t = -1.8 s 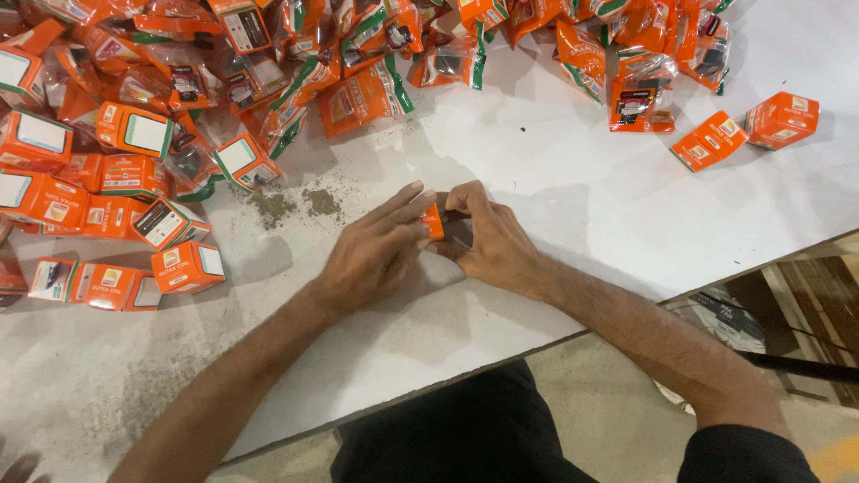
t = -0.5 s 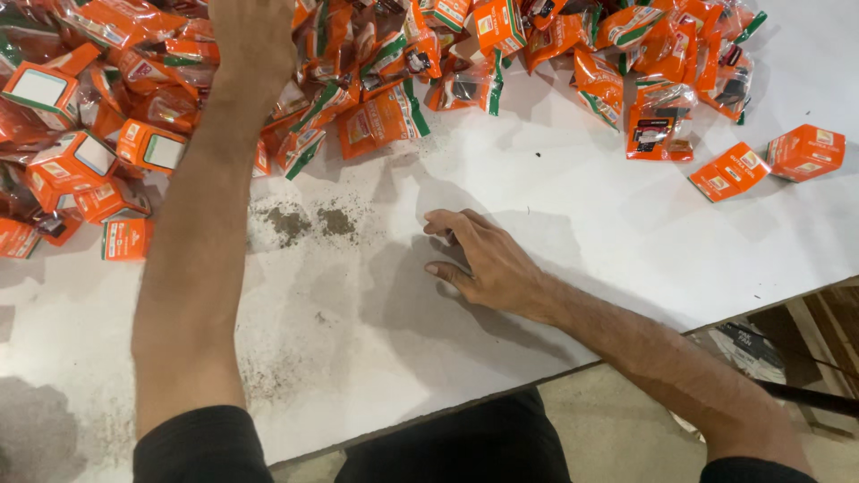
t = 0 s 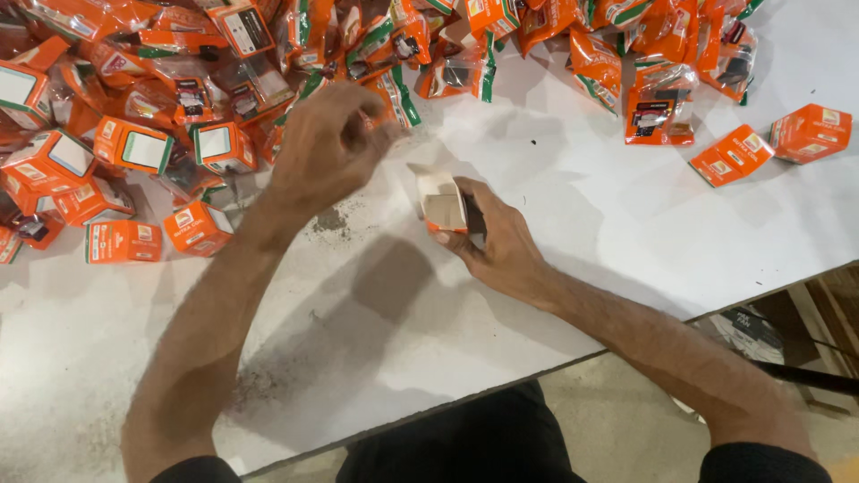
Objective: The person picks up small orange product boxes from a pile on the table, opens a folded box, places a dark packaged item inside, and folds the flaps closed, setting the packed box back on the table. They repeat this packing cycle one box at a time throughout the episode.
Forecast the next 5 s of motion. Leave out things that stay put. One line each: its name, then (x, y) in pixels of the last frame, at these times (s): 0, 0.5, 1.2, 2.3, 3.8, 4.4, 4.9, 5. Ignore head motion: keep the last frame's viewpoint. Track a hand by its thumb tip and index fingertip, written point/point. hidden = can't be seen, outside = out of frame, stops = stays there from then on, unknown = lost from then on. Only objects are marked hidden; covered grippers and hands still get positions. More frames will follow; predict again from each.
small orange product box: (443, 208) (428, 228) (429, 232) (420, 222) (434, 231) (330, 217) (229, 204) (229, 204)
small orange product box: hidden hidden hidden hidden hidden hidden (492, 1) (491, 79)
orange and green plastic packet: (385, 102) (361, 165) (428, 227) (419, 220) hidden hidden hidden hidden
left hand: (404, 147)/(392, 117) (383, 196)/(375, 176) (429, 251)/(435, 223) (403, 224)/(423, 197) (420, 253)/(423, 239) (329, 171)/(307, 144) (459, 12)/outside (466, 92)/(439, 53)
right hand: (437, 235)/(450, 187) (430, 267)/(442, 210) (432, 259)/(439, 212) (465, 248)/(430, 193) (435, 258)/(433, 184) (418, 262)/(425, 180) (465, 192)/(493, 135) (476, 184)/(490, 129)

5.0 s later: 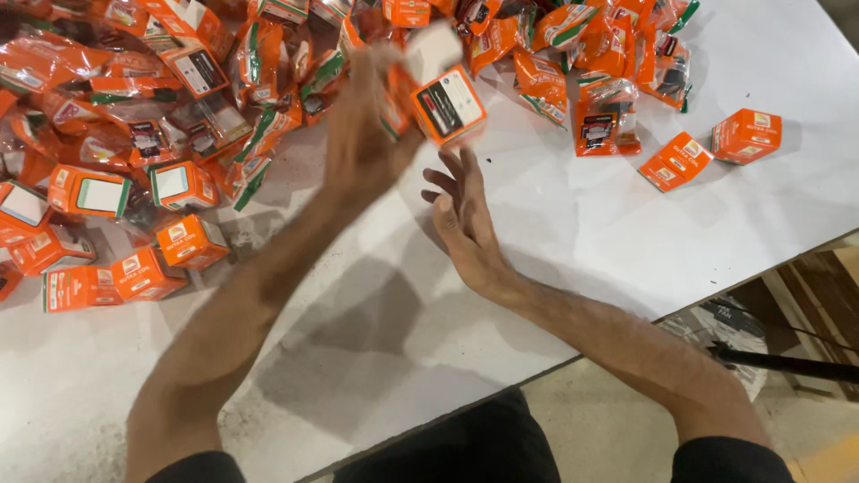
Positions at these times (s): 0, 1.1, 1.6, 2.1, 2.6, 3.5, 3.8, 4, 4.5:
small orange product box: (447, 101) (403, 253) (390, 249) (388, 245) (386, 249) (388, 249) (275, 250) (177, 250) (177, 250)
small orange product box: hidden (278, 94) (278, 94) (278, 94) (278, 94) (278, 94) (278, 94) (291, 87) (401, 222)
orange and green plastic packet: (411, 105) (400, 255) (388, 241) (391, 240) hidden hidden hidden hidden hidden
left hand: (424, 114)/(395, 79) (389, 259)/(390, 245) (371, 234)/(377, 223) (396, 228)/(382, 225) (385, 235)/(383, 231) (390, 272)/(383, 260) (260, 195)/(241, 134) (289, 91)/(291, 69) (296, 122)/(284, 95)
right hand: (439, 203)/(451, 148) (413, 272)/(396, 222) (398, 275)/(400, 216) (398, 270)/(416, 197) (407, 270)/(395, 232) (404, 269)/(417, 219) (394, 268)/(404, 193) (401, 245)/(412, 181) (396, 252)/(402, 200)

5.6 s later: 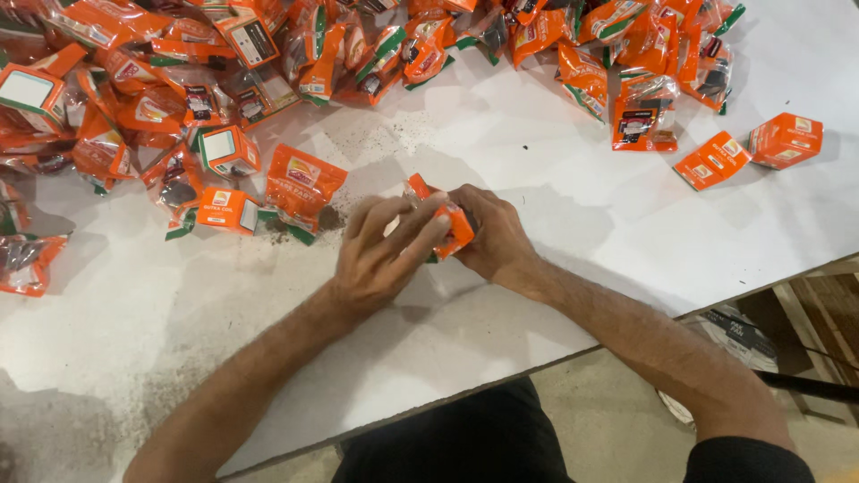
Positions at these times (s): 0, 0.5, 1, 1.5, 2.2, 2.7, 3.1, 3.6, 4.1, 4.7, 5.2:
small orange product box: (432, 231) (431, 215) (424, 218) (422, 212) (426, 214) (428, 217) (433, 216) (437, 216) hidden hidden (40, 309)
small orange product box: hidden hidden hidden hidden hidden hidden hidden hidden hidden (76, 96) (435, 216)
orange and green plastic packet: (440, 219) (434, 215) (425, 222) (425, 209) (427, 214) hidden hidden hidden hidden hidden hidden
left hand: (434, 228)/(435, 211) (430, 225)/(432, 207) (421, 206)/(418, 201) (423, 225)/(408, 197) (416, 211)/(413, 202) (427, 245)/(425, 216) (424, 235)/(422, 220) (432, 241)/(428, 232) (376, 269)/(373, 244) (87, 143)/(45, 82) (362, 214)/(326, 138)
right hand: (440, 242)/(443, 206) (429, 247)/(442, 200) (424, 252)/(436, 193) (430, 235)/(454, 184) (445, 244)/(429, 208) (441, 238)/(453, 198) (436, 239)/(453, 201) (440, 241)/(459, 200) (438, 249)/(455, 172) (432, 261)/(435, 195) (439, 249)/(444, 183)

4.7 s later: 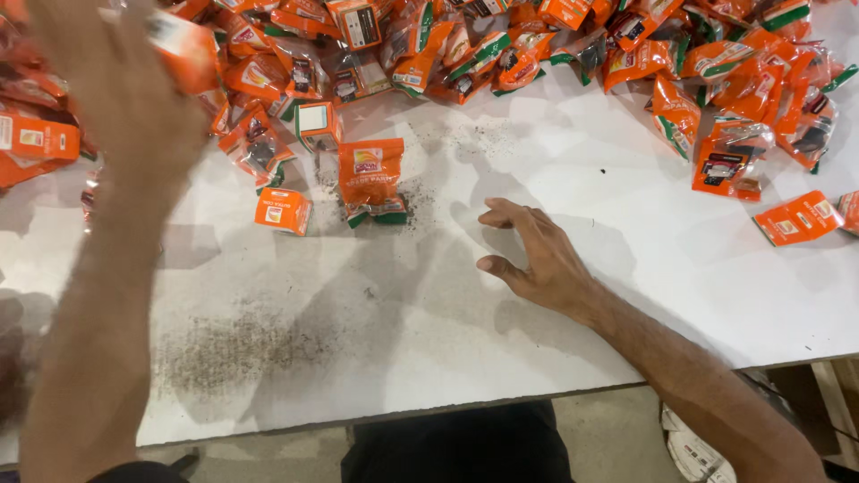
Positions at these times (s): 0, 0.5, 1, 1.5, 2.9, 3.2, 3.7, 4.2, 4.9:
small orange product box: (181, 51) (493, 223) (472, 241) (469, 230) (474, 242) (474, 241) (395, 203) (303, 157) (303, 157)
orange and green plastic packet: (372, 180) (372, 180) (416, 210) (471, 233) hidden hidden hidden hidden hidden
left hand: (186, 96)/(165, 35) (421, 209)/(403, 130) (411, 233)/(413, 198) (464, 261)/(477, 234) (462, 264)/(475, 234) (460, 259)/(462, 246) (410, 207)/(403, 185) unknown
right hand: (480, 266)/(495, 203) (489, 256)/(505, 192) (472, 274)/(486, 223) (467, 276)/(477, 226) (467, 266)/(499, 227) (467, 270)/(499, 230) (465, 263)/(498, 197) (508, 218)/(539, 169) (481, 243)/(500, 196)

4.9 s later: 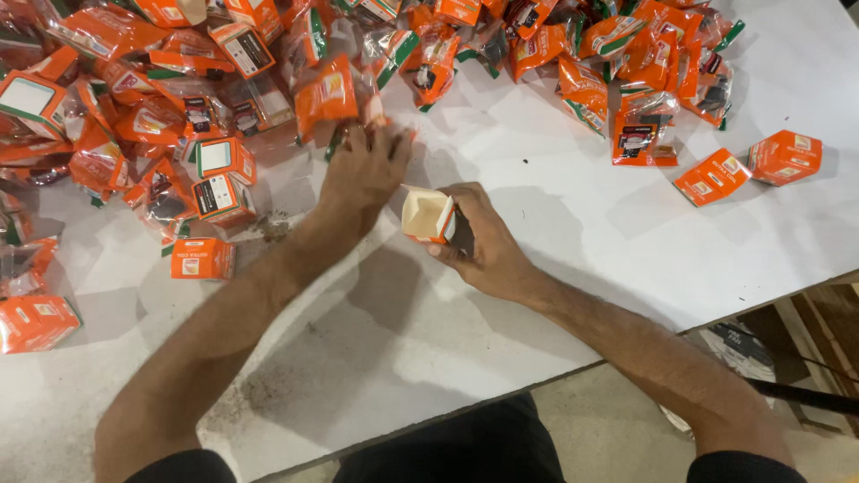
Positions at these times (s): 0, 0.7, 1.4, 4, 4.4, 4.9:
small orange product box: (428, 216) (430, 245) (418, 234) hidden (148, 251) (148, 251)
small orange product box: hidden hidden hidden (265, 18) (433, 214) (411, 241)
orange and green plastic packet: (387, 127) (426, 226) (420, 231) hidden hidden hidden
orange and green plastic packet: (326, 98) (326, 98) (326, 98) (326, 98) (326, 98) (334, 233)
left hand: (374, 176)/(393, 134) (417, 247)/(422, 233) (420, 218)/(418, 203) (281, 23)/(264, 41) (310, 159)/(333, 104) (349, 247)/(322, 226)
right hand: (427, 249)/(438, 198) (428, 263)/(424, 215) (422, 262)/(444, 201) (428, 261)/(446, 181) (441, 249)/(454, 195) (437, 267)/(431, 191)

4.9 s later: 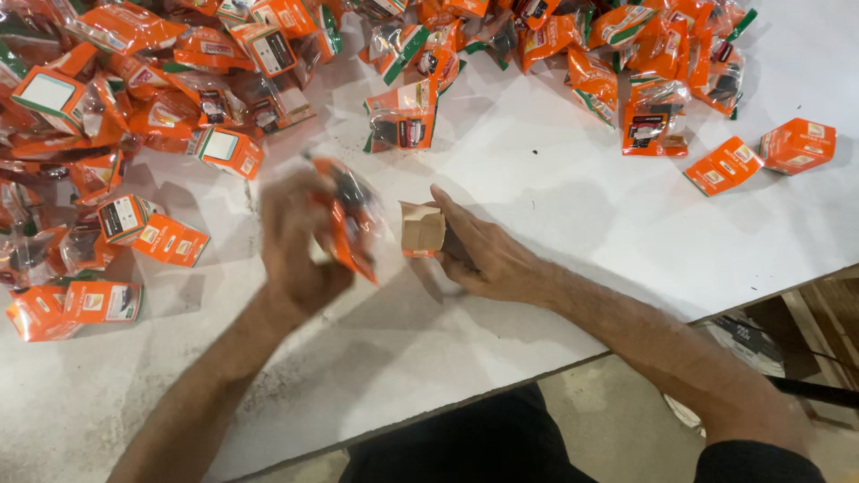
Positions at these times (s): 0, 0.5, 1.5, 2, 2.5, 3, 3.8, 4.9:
small orange product box: (423, 231) (422, 236) (414, 236) (422, 243) (428, 236) (237, 205) stops
small orange product box: (267, 48) (267, 48) (267, 48) (267, 48) (267, 48) (267, 48) (443, 207) (431, 225)
orange and green plastic packet: (349, 219) (436, 246) (418, 238) hidden hidden hidden hidden hidden
orange and green plastic packet: (403, 115) (403, 115) (403, 115) (403, 115) (403, 115) (403, 115) (417, 120) (432, 215)
left hand: (359, 239)/(333, 217) (428, 260)/(428, 230) (392, 250)/(419, 230) (414, 253)/(430, 226) (428, 270)/(422, 251) (277, 92)/(263, 47) (393, 145)/(415, 101) (427, 221)/(410, 191)
right hand: (445, 260)/(440, 183) (430, 274)/(439, 179) (444, 267)/(423, 222) (442, 264)/(444, 233) (439, 260)/(453, 226) (424, 263)/(442, 184) (436, 239)/(449, 185) (436, 262)/(446, 208)

